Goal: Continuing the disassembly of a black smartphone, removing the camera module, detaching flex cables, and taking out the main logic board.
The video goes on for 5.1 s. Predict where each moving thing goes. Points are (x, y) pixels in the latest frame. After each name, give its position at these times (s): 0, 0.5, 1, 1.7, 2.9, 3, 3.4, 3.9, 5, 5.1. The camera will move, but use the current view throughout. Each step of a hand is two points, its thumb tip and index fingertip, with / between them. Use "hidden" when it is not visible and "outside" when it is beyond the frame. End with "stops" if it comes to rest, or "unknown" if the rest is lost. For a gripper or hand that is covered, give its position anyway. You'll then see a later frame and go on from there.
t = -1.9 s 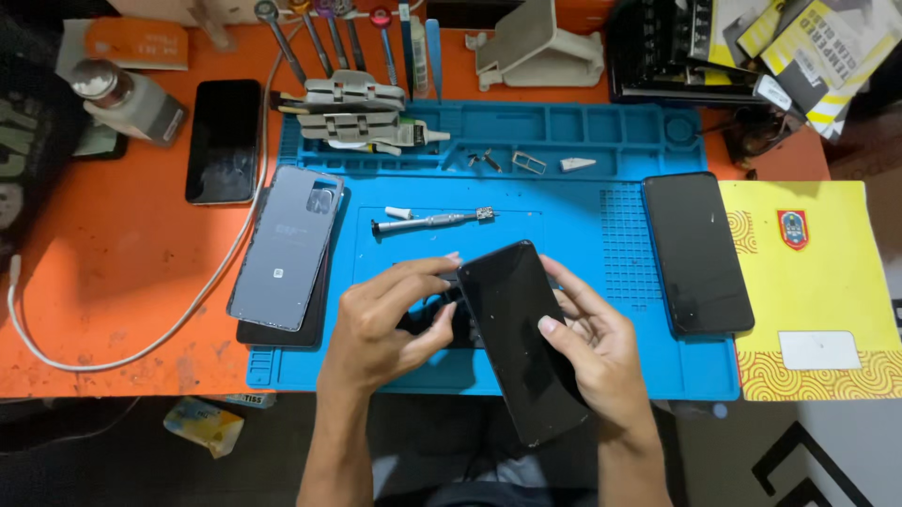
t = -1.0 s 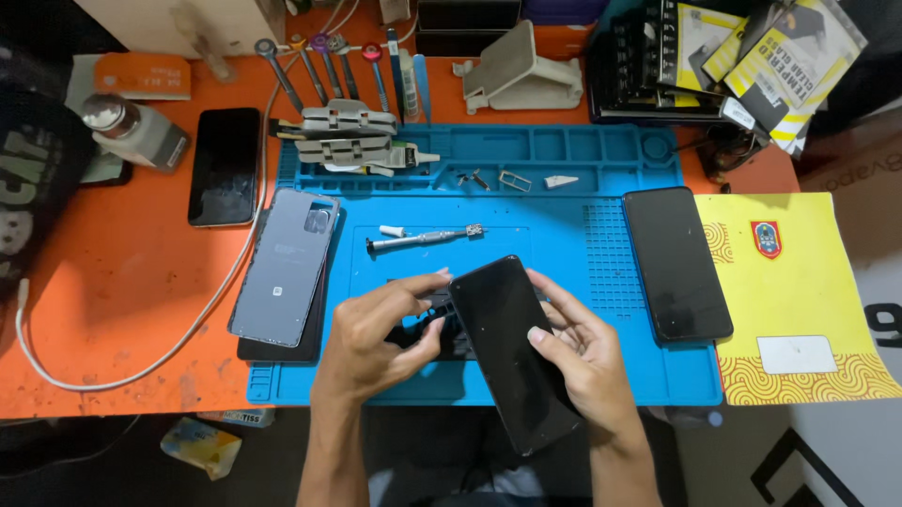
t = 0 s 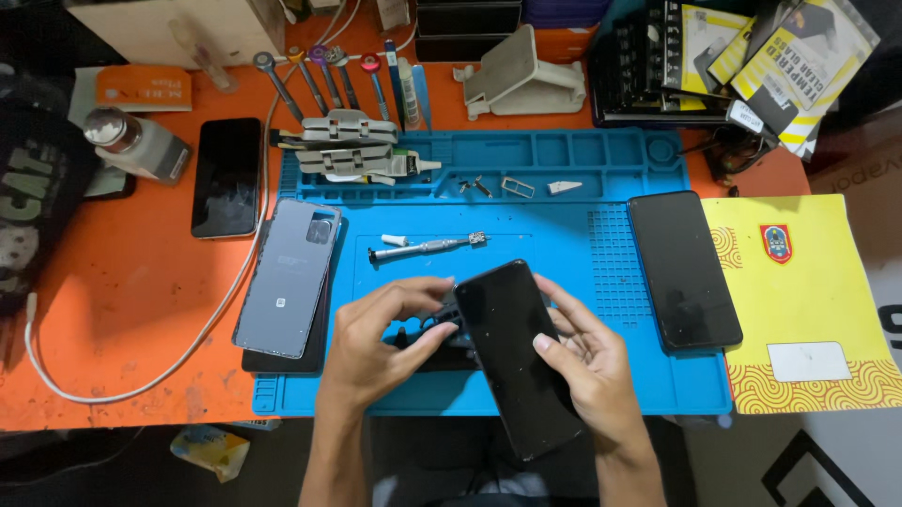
black smartphone without back cover: (519, 359) (517, 359) (521, 357) (542, 352) (488, 306) (479, 310) (452, 317) (453, 313) (449, 323) (450, 324)
SIM card tray: hidden (447, 309) (437, 319) (411, 223) stops
left hand: (455, 328)/(439, 312) (453, 327)/(436, 318) (442, 328)/(422, 326) (404, 225)/(399, 218) (448, 302)/(407, 259) (444, 296)/(398, 256) (429, 285)/(378, 231) (435, 284)/(390, 239) (434, 296)/(382, 244) (435, 297)/(383, 244)
right hand: (536, 339)/(537, 277) (533, 341)/(535, 279) (537, 338)/(537, 276) (559, 335)/(567, 272) (534, 354)/(560, 309) (523, 365)/(545, 321) (520, 357)/(506, 355) (524, 354)/(514, 348) (515, 362)/(506, 362) (514, 363)/(506, 363)

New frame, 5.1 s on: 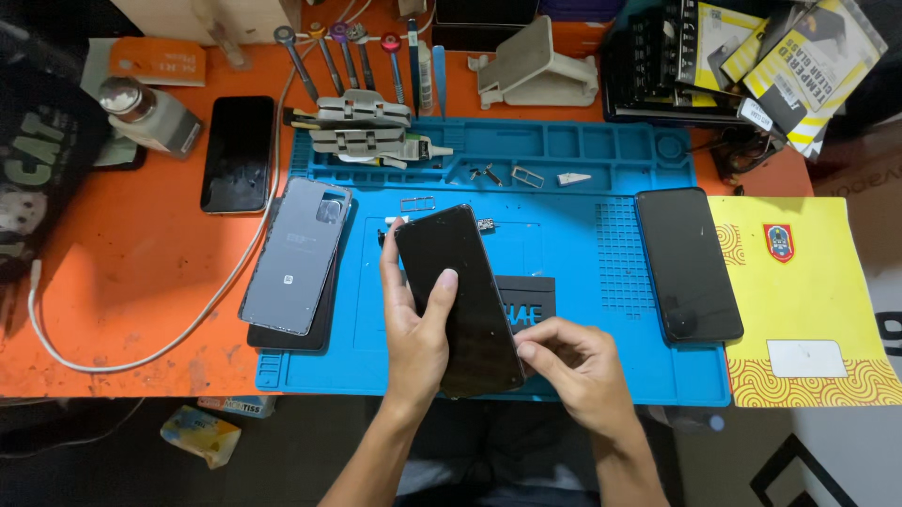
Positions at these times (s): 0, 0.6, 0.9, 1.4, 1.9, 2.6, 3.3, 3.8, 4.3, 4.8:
black smartphone without back cover: (459, 303) (464, 306) (474, 316) (490, 342) (497, 349) (479, 353) (472, 351) (465, 349) (463, 353) (456, 361)
left hand: (448, 273)/(397, 221) (455, 278)/(406, 221) (470, 286)/(421, 228) (492, 309)/(460, 241) (505, 321)/(487, 244) (501, 330)/(493, 250) (493, 331)/(507, 248) (491, 333)/(508, 251) (491, 334)/(511, 252) (478, 345)/(510, 267)
right hand: (521, 345)/(512, 345) (515, 337)/(513, 357) (520, 319)/(522, 353) (539, 292)/(543, 237) (561, 292)/(557, 270) (560, 299)/(553, 289) (559, 313)/(556, 307) (555, 317)/(553, 314) (554, 318)/(556, 316) (547, 325)/(582, 318)

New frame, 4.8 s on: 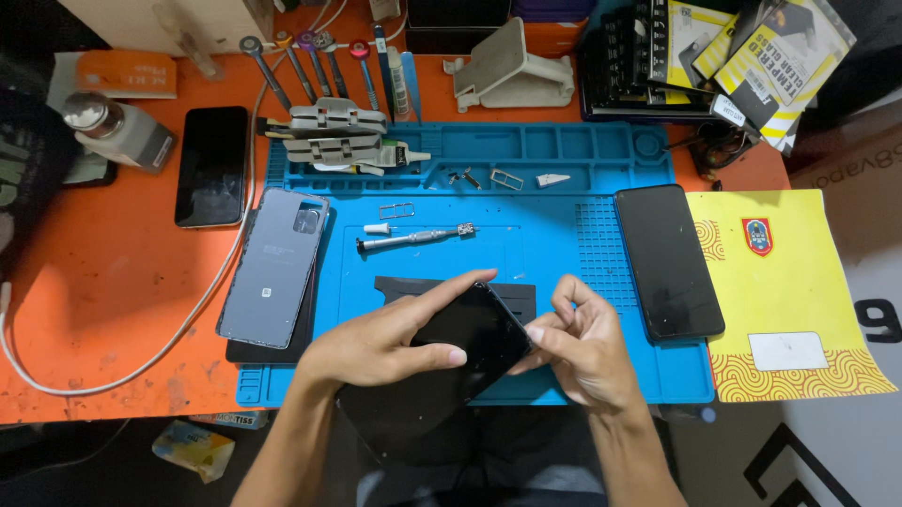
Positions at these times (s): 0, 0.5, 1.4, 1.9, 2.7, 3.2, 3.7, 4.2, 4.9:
black smartphone without back cover: (437, 370) (442, 366) (467, 329) (499, 348) (476, 378) (497, 409) (488, 406) (495, 416) (492, 413)
left hand: (458, 354)/(488, 274) (473, 351)/(501, 261) (485, 305)/(478, 246) (495, 333)/(467, 264) (452, 327)/(501, 391) (473, 358)/(531, 428) (465, 359)/(580, 392) (475, 370)/(523, 452) (473, 366)/(523, 449)
right hand: (528, 330)/(563, 322) (540, 329)/(554, 299) (560, 307)/(542, 287) (566, 307)/(564, 270) (544, 346)/(525, 318) (548, 374)/(538, 357) (537, 367)/(541, 335) (535, 370)/(527, 352) (538, 371)/(525, 362)

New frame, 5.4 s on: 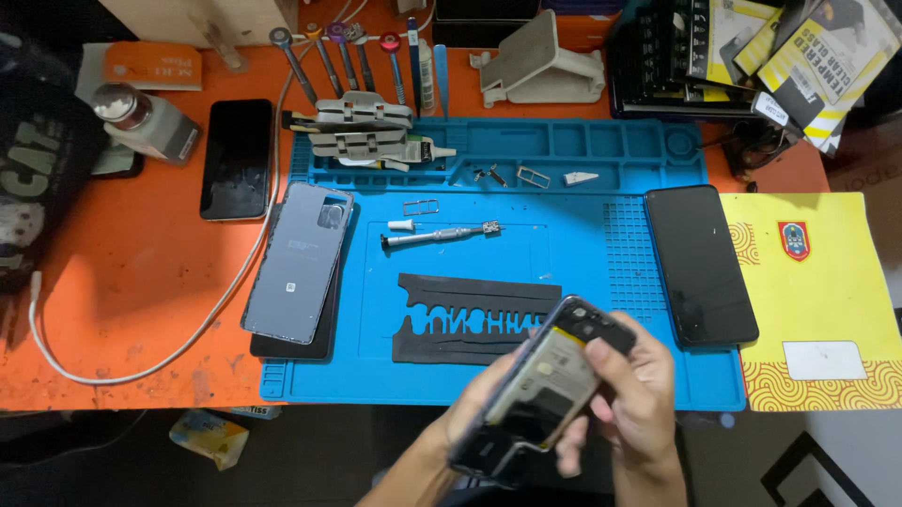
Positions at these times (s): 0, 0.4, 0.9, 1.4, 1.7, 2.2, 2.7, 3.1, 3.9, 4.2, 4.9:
black smartphone without back cover: (543, 393) (546, 388) (539, 385) (531, 384) (532, 389) (528, 400) (527, 404) (526, 401) (526, 399) (530, 396) (528, 392)
silver precision screwdriver: (441, 235) (444, 234) (462, 261) (468, 306) (475, 301) hidden hidden hidden hidden hidden (468, 327)
left hand: (526, 341)/(607, 413) (420, 254)/(425, 220) (443, 272)/(443, 267) (442, 315)/(447, 310) (440, 307)/(461, 292) (500, 281)/(489, 324) (494, 296)/(491, 330) (492, 297)/(495, 317) (479, 303)/(495, 306) (462, 297)/(477, 299) (469, 300)/(440, 334)
right hand: (593, 343)/(589, 349) (577, 319)/(603, 274) (552, 331)/(549, 303) (542, 334)/(540, 300) (537, 338)/(538, 303) (530, 337)/(529, 305) (528, 339)/(528, 306) (526, 341)/(529, 300) (523, 340)/(529, 300) (526, 339)/(531, 301) (527, 340)/(537, 308)

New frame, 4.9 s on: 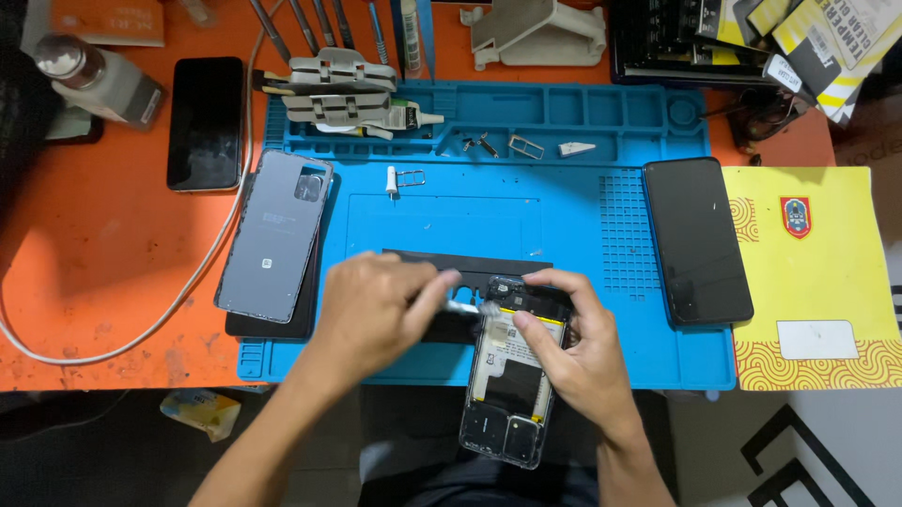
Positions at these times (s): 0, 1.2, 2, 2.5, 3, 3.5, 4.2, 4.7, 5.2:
silver precision screwdriver: (454, 306) (470, 287) (479, 289) (474, 287) (405, 224) (412, 218) (462, 307) (441, 290) (450, 290)
left hand: (455, 277)/(425, 312) (463, 298)/(458, 287) (472, 300)/(474, 287) (468, 293)/(473, 282) (497, 286)/(499, 275) (397, 220)/(389, 235) (453, 308)/(453, 300) (411, 284)/(426, 289) (419, 286)/(436, 285)
right hand: (516, 319)/(527, 285) (537, 313)/(536, 304) (538, 312)/(537, 303) (539, 310)/(538, 301) (538, 312)/(536, 303) (533, 312)/(533, 301) (538, 306)/(528, 296) (541, 308)/(530, 310) (534, 309)/(534, 316)

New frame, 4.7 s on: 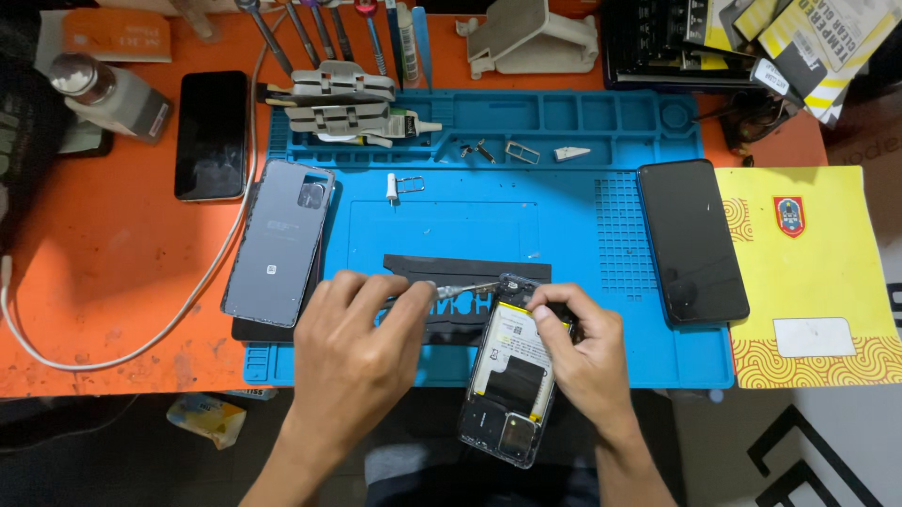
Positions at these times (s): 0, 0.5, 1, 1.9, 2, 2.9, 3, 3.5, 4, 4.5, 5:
silver precision screwdriver: (440, 293) (449, 292) (455, 291) (468, 293) (486, 294) (492, 271) (492, 269) (473, 278) (456, 287) (472, 310) (472, 304)
left hand: (412, 288)/(425, 293) (419, 289)/(435, 288) (419, 290)/(439, 289) (446, 297)/(449, 295) (466, 302)/(459, 309) (469, 296)/(464, 331) (476, 294)/(484, 285) (442, 287)/(445, 286) (450, 287)/(448, 297) (463, 320)/(461, 302) (457, 309)/(461, 306)
right hand: (540, 310)/(529, 313) (532, 311)/(532, 318) (522, 320)/(530, 315) (520, 322)/(528, 317) (518, 323)/(525, 321) (514, 323)/(520, 322) (510, 331)/(523, 323) (515, 328)/(523, 323) (521, 315)/(526, 315) (524, 309)/(541, 291) (530, 309)/(543, 291)

